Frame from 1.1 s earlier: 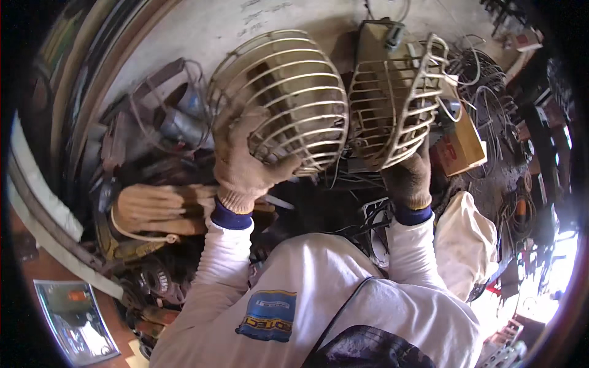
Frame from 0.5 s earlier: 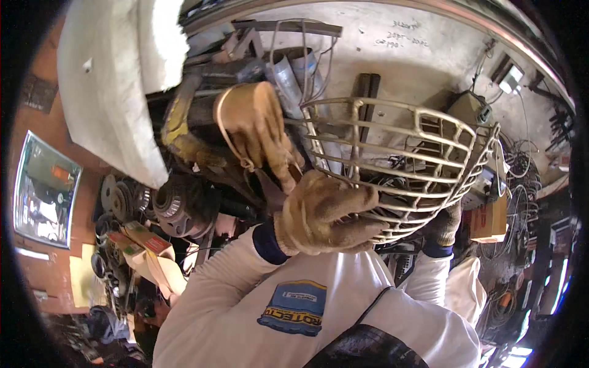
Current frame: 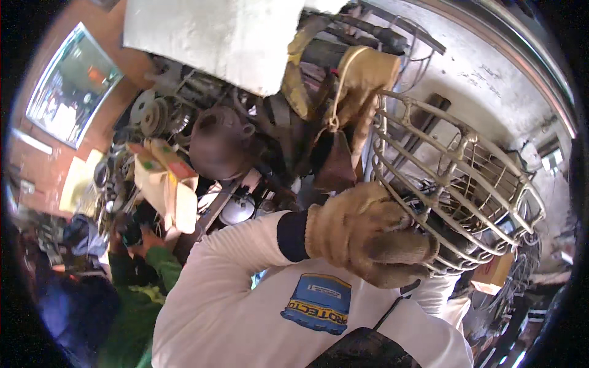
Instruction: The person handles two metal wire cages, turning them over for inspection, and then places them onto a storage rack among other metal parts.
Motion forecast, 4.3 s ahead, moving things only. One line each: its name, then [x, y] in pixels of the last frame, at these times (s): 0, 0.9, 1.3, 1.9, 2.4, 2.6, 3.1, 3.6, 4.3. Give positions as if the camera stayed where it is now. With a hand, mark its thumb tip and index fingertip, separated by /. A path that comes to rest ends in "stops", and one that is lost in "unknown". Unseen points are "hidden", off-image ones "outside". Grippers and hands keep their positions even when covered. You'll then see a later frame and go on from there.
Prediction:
rounded cream wire cage: [451, 184] [303, 251] [218, 143] [207, 121] [190, 122] [188, 122] [261, 112] stops
curved cream wire cage: [488, 198] [459, 169] [458, 177] [449, 186] [441, 171] [443, 166] [446, 155] [450, 160] [468, 161]
dark open metal wire frame: [412, 51] [412, 51] [412, 51] [412, 51] [412, 51] [412, 51] [412, 51] [412, 57] [476, 103]
left hand: [398, 262]/[412, 248] [304, 265]/[290, 252] [229, 164]/[211, 130] [188, 106]/[184, 93] [178, 121]/[174, 110] [179, 129]/[174, 120] [368, 190]/[373, 167] [416, 86]/[404, 47] [452, 125]/[456, 82]
right hand: [468, 224]/[463, 204] [465, 199]/[458, 179] [461, 202]/[455, 185] [448, 213]/[451, 195] [441, 199]/[443, 184] [442, 192]/[443, 175] [448, 179]/[444, 167] [445, 184]/[445, 173] [460, 184]/[461, 172]

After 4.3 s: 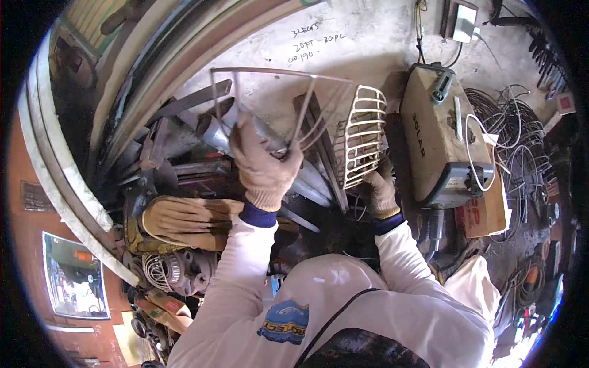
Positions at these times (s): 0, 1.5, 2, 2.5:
curved cream wire cage: [361, 136] [355, 50] [348, 54] [356, 45]
dark open metal wire frame: [281, 106] [261, 38] stops
left hand: [292, 142]/[246, 111] [269, 67]/[240, 55] [269, 68]/[244, 60] [269, 70]/[244, 62]
right hand: [365, 173]/[368, 149] [334, 72]/[360, 66] [332, 73]/[353, 69] [334, 66]/[370, 64]

